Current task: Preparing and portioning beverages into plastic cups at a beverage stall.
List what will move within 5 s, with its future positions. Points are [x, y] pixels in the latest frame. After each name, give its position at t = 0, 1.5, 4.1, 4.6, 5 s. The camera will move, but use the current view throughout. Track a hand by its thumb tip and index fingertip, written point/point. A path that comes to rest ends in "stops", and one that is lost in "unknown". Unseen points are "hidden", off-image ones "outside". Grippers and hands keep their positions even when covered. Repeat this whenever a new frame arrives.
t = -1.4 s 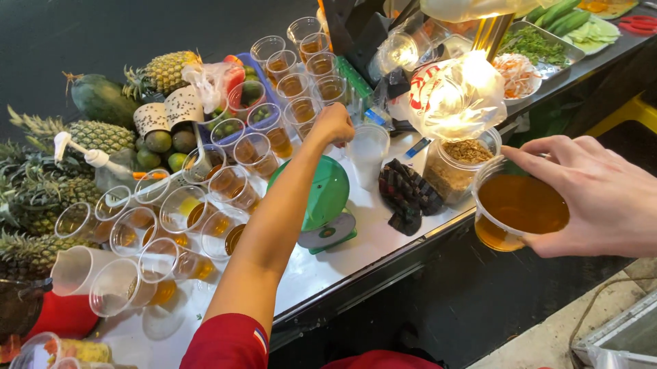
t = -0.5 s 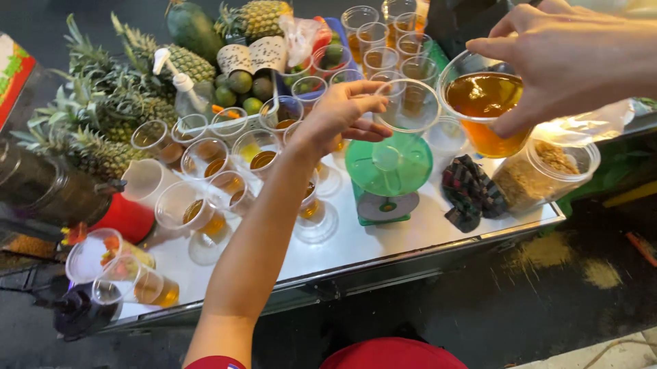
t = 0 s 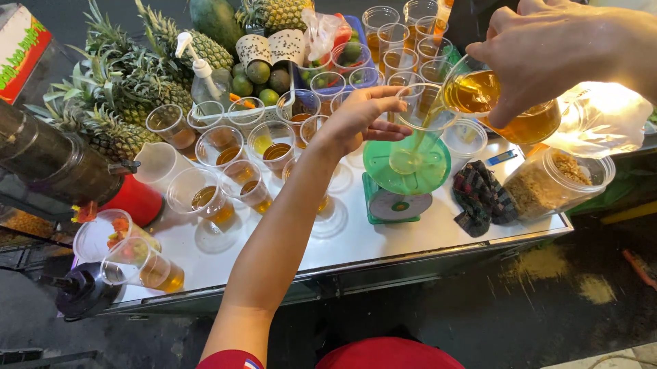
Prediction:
clear plastic cup: [419, 125] [419, 128] [222, 226] [210, 241] [200, 240]
left hand: [402, 106]/[407, 90] [399, 96]/[403, 90] [190, 238]/[188, 221] [186, 245]/[179, 242] [235, 223]/[234, 228]
right hand: [496, 131]/[480, 51] [494, 118]/[477, 68] unknown

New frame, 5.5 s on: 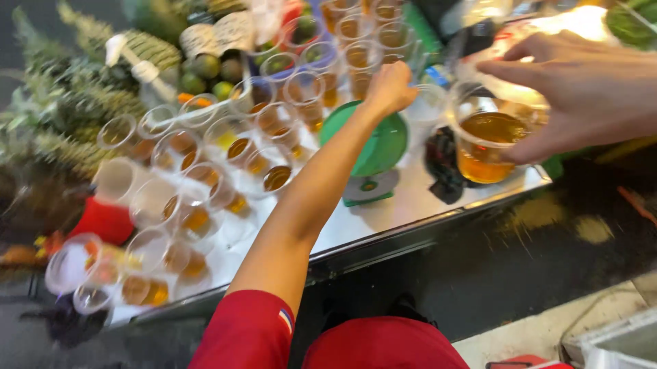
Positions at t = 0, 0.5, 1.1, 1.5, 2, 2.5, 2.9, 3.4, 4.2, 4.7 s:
wide clear plastic tea tub: [493, 133] [501, 135] [465, 120] [445, 80] [382, 45] [373, 46] [376, 46] stops
clear plastic cup: [425, 111] [414, 119] [406, 67] [344, 95] [339, 106] stops
left hand: [413, 89]/[406, 80] [395, 96]/[395, 93] [384, 41]/[389, 29] [312, 67]/[319, 52] [312, 84]/[318, 68] stops
right hand: [513, 159]/[489, 65] [518, 160]/[505, 72] [479, 144]/[462, 57] [453, 109]/[436, 11] [409, 76]/[375, 12] [412, 71]/[371, 8] [416, 72]/[393, 38] [420, 72]/[403, 43] [416, 77]/[400, 50] [417, 76]/[410, 58]

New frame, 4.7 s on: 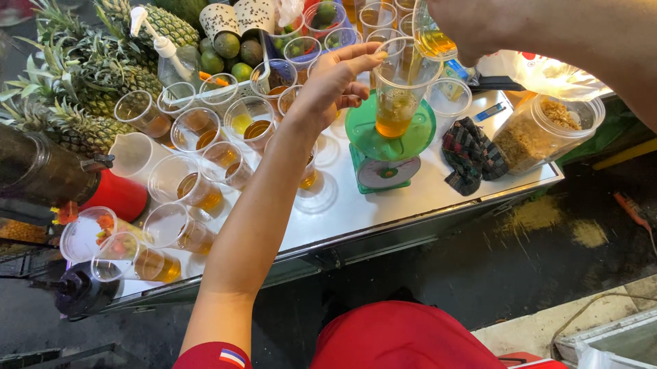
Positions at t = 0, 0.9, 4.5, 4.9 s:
clear plastic cup: [401, 87] [400, 86] outside outside
right hand: [471, 63]/[467, 44] [466, 65]/[449, 28] outside outside

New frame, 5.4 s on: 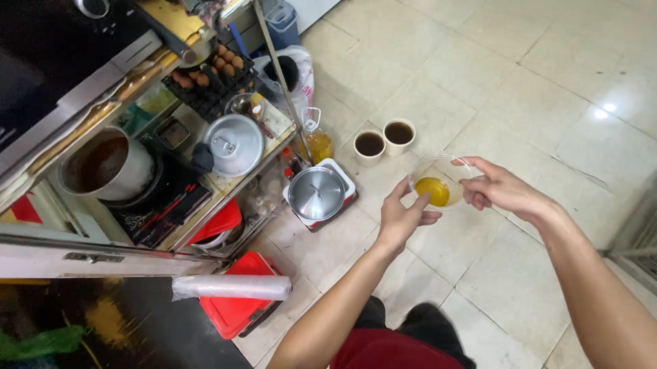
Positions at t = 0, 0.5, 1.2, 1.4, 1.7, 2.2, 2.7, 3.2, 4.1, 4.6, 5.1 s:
clear plastic cup: [437, 184] [418, 164] [404, 167] [398, 180] [398, 187] [394, 188] [391, 184] [392, 178] stops
cream plastic bucket of tea: [399, 135] [399, 135] [399, 135] [399, 135] [412, 150] stops
left hand: [427, 195]/[411, 176] [403, 176]/[397, 155] [404, 180]/[387, 173] [398, 191]/[383, 185] [393, 194]/[382, 187] [391, 195]/[380, 189] [390, 192]/[377, 185] [391, 187]/[377, 179] stops
right hand: [461, 185]/[450, 168] [459, 135]/[448, 141] [446, 136]/[444, 143] [432, 149]/[433, 156] [422, 148]/[425, 154] [422, 152]/[420, 152] [428, 150]/[427, 149] stops

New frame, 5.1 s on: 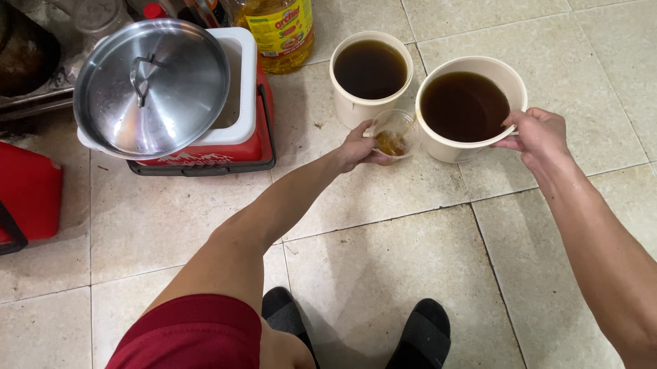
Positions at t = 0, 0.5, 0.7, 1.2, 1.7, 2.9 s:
clear plastic cup: [394, 134] [396, 133] [396, 139] [397, 145] [396, 149] hidden
cream plastic bucket of tea: [470, 106] [473, 107] [467, 110] [464, 111] [462, 118] hidden
right hand: [507, 117]/[506, 120] [506, 129]/[500, 129] [498, 130]/[491, 130] [499, 129]/[494, 128] [498, 123]/[496, 128] unknown

